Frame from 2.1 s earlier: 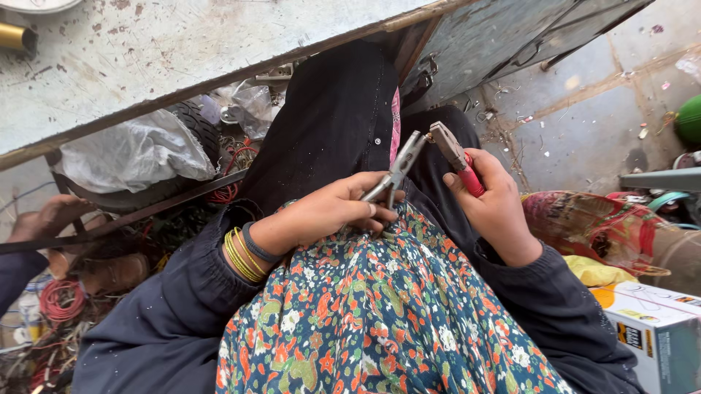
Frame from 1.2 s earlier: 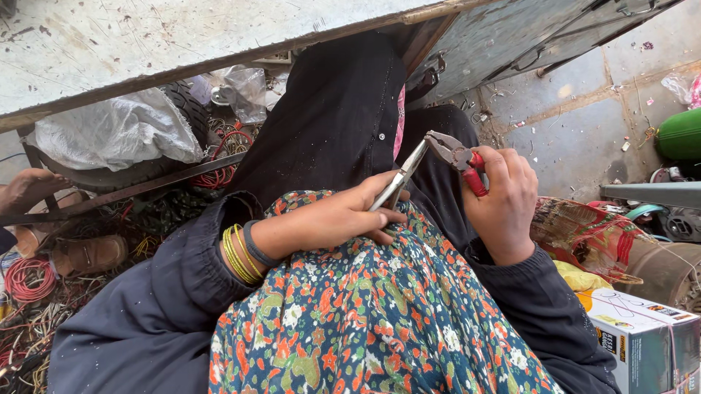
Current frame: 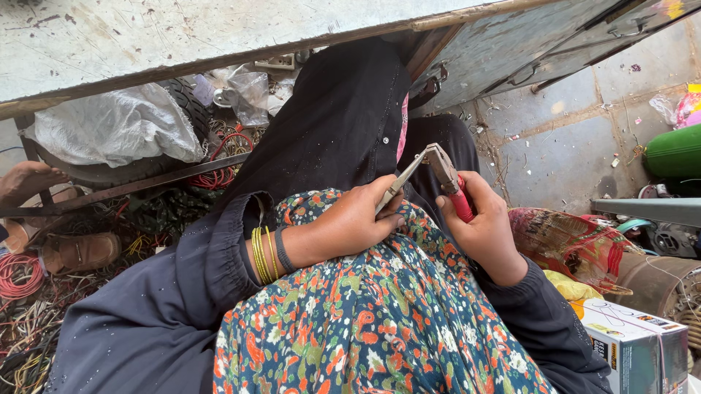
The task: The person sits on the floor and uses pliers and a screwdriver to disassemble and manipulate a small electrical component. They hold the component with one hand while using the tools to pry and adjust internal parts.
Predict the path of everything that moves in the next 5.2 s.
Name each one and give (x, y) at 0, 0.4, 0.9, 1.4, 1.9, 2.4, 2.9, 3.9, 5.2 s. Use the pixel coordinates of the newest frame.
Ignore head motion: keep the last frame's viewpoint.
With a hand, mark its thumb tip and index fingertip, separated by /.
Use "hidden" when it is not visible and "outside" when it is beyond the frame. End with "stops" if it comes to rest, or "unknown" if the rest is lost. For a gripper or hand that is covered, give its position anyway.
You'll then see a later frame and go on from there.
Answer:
red-handled combination pliers: (450, 184) (449, 186) (446, 186) (447, 192) (455, 183) (459, 179) (467, 181) (459, 184) (505, 202)
silver needle-nose pliers: (396, 185) (396, 184) (394, 185) (394, 180) (387, 128) outside outside outside outside
small metal electrical component: (426, 150) (428, 149) (425, 153) (419, 160) hidden hidden hidden (448, 150) (454, 197)
left hand: (401, 219)/(395, 204) (398, 218)/(393, 203) (399, 217)/(392, 202) (401, 213)/(391, 197) (398, 164)/(390, 153) outside outside (438, 155)/(443, 146) (439, 193)/(444, 191)
right hand: (440, 198)/(448, 181) (433, 210)/(440, 195) (433, 222)/(431, 201) (437, 233)/(432, 220) (439, 224)/(433, 207) (442, 217)/(436, 202) (449, 216)/(442, 202) (439, 204)/(450, 168) (460, 210)/(475, 193)

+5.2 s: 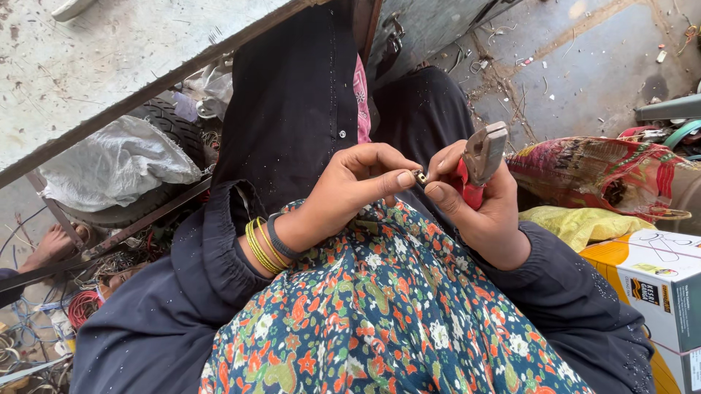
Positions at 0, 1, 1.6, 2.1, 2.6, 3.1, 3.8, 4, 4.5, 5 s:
red-handled combination pliers: (478, 170) (480, 160) (484, 161) (475, 159) (474, 156) (480, 162) (475, 170) (472, 173) (477, 154) (474, 157)
left hand: (404, 178)/(413, 172) (413, 194)/(419, 178) (414, 194)/(413, 178) (410, 194)/(411, 180) (406, 189)/(410, 174) (401, 183)/(408, 170) (400, 179)/(411, 174) (400, 179)/(412, 174) (406, 192)/(413, 167) (410, 193)/(415, 178)

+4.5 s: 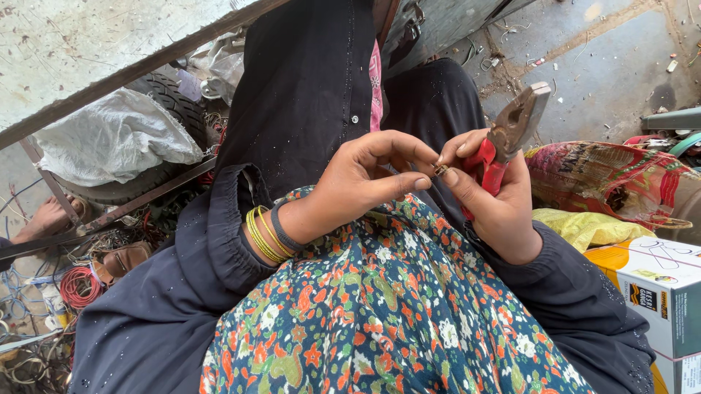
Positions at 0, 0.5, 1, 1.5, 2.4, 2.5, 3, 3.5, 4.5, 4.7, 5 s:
red-handled combination pliers: (499, 149) (495, 152) (503, 158) (505, 163) (448, 151) (441, 154) (428, 177) (437, 176) (424, 179) stops
small metal electrical component: (439, 170) (438, 179) (438, 180) (439, 176) (403, 118) (399, 114) (386, 110) (392, 115) (395, 125) stops
left hand: (423, 184)/(431, 158) (427, 185)/(434, 169) (426, 186)/(430, 171) (424, 192)/(431, 170) (394, 132)/(395, 117) (388, 126)/(390, 111) (376, 116)/(382, 96) (377, 123)/(384, 102) (375, 128)/(382, 119) stops
right hand: (450, 174)/(466, 151) (444, 177)/(460, 154) (444, 181)/(466, 158) (448, 178)/(470, 157) (466, 171)/(423, 142) (454, 185)/(417, 146) (435, 205)/(412, 174) (438, 201)/(419, 174) (430, 208)/(418, 170) stops

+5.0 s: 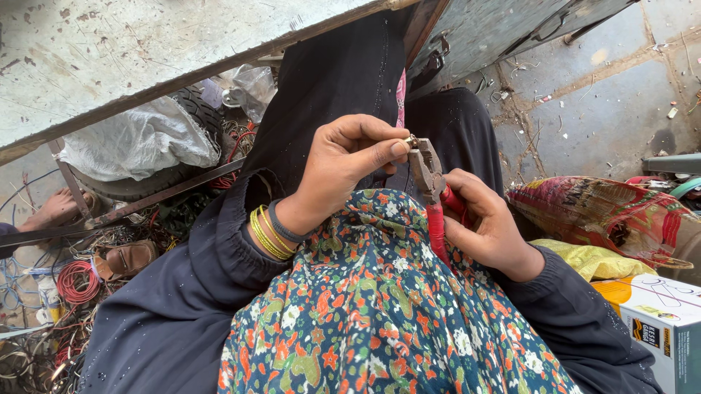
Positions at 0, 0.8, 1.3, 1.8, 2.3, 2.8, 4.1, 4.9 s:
red-handled combination pliers: (435, 195) (440, 198) (447, 196) (446, 214) (445, 214) (444, 211) (449, 201) (446, 205)
small metal electrical component: (412, 141) (410, 161) (411, 165) (409, 168) (408, 171) (406, 173) (407, 172) (403, 177)
left hand: (395, 146)/(402, 135) (398, 165)/(402, 151) (399, 169)/(404, 157) (403, 178)/(413, 158) (399, 175)/(409, 150) (400, 177)/(410, 154) (400, 172)/(395, 162) (401, 166)/(389, 170)
right hand: (441, 221)/(432, 185) (429, 227)/(440, 178) (441, 220)/(445, 177) (446, 241)/(424, 202) (445, 241)/(427, 197) (440, 240)/(431, 197) (441, 219)/(446, 181) (436, 224)/(442, 185)

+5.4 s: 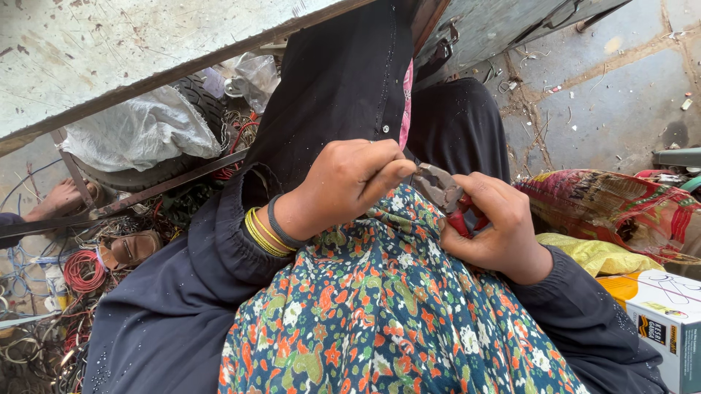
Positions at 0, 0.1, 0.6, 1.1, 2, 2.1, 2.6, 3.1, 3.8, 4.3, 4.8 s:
red-handled combination pliers: (455, 200) (457, 200) (456, 199) (453, 201) (481, 172) (499, 127) outside outside outside stops
small metal electrical component: (416, 169) (417, 169) (418, 167) (399, 154) (351, 121) hidden hidden hidden hidden hidden hidden
left hand: (414, 167)/(399, 174) (408, 172)/(399, 166) (405, 166)/(401, 163) (411, 160)/(409, 169) (333, 114)/(354, 137) (280, 121)/(302, 115) outside outside outside outside outside
right hand: (443, 221)/(449, 181) (446, 219)/(450, 180) (444, 219)/(447, 181) (449, 221)/(452, 182) (493, 194)/(487, 149) (516, 155)/(516, 102) outside outside outside outside outside

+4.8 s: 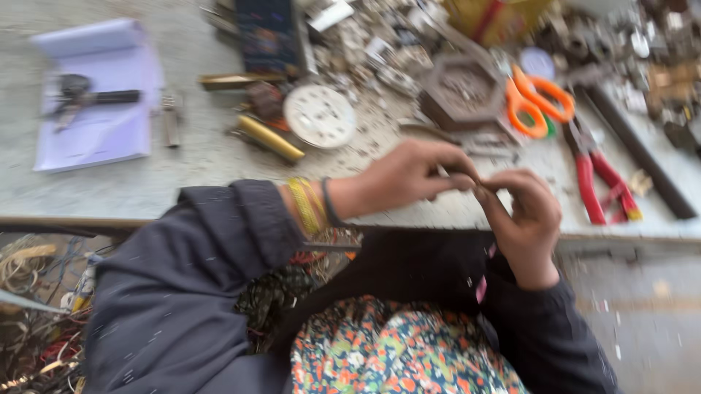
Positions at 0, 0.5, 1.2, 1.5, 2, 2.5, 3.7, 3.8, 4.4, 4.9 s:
left hand: (469, 187)/(475, 177) (465, 186)/(472, 179) (466, 186)/(461, 187) (464, 199)/(469, 184) (463, 200)/(472, 186) (460, 196)/(466, 190) (462, 198)/(472, 180) (462, 200)/(472, 181) stops
right hand: (479, 192)/(487, 181) (471, 198)/(483, 185) (479, 197)/(493, 191) (475, 201)/(486, 196) (471, 203)/(483, 192) (469, 204)/(478, 193) (478, 201)/(484, 191) stops

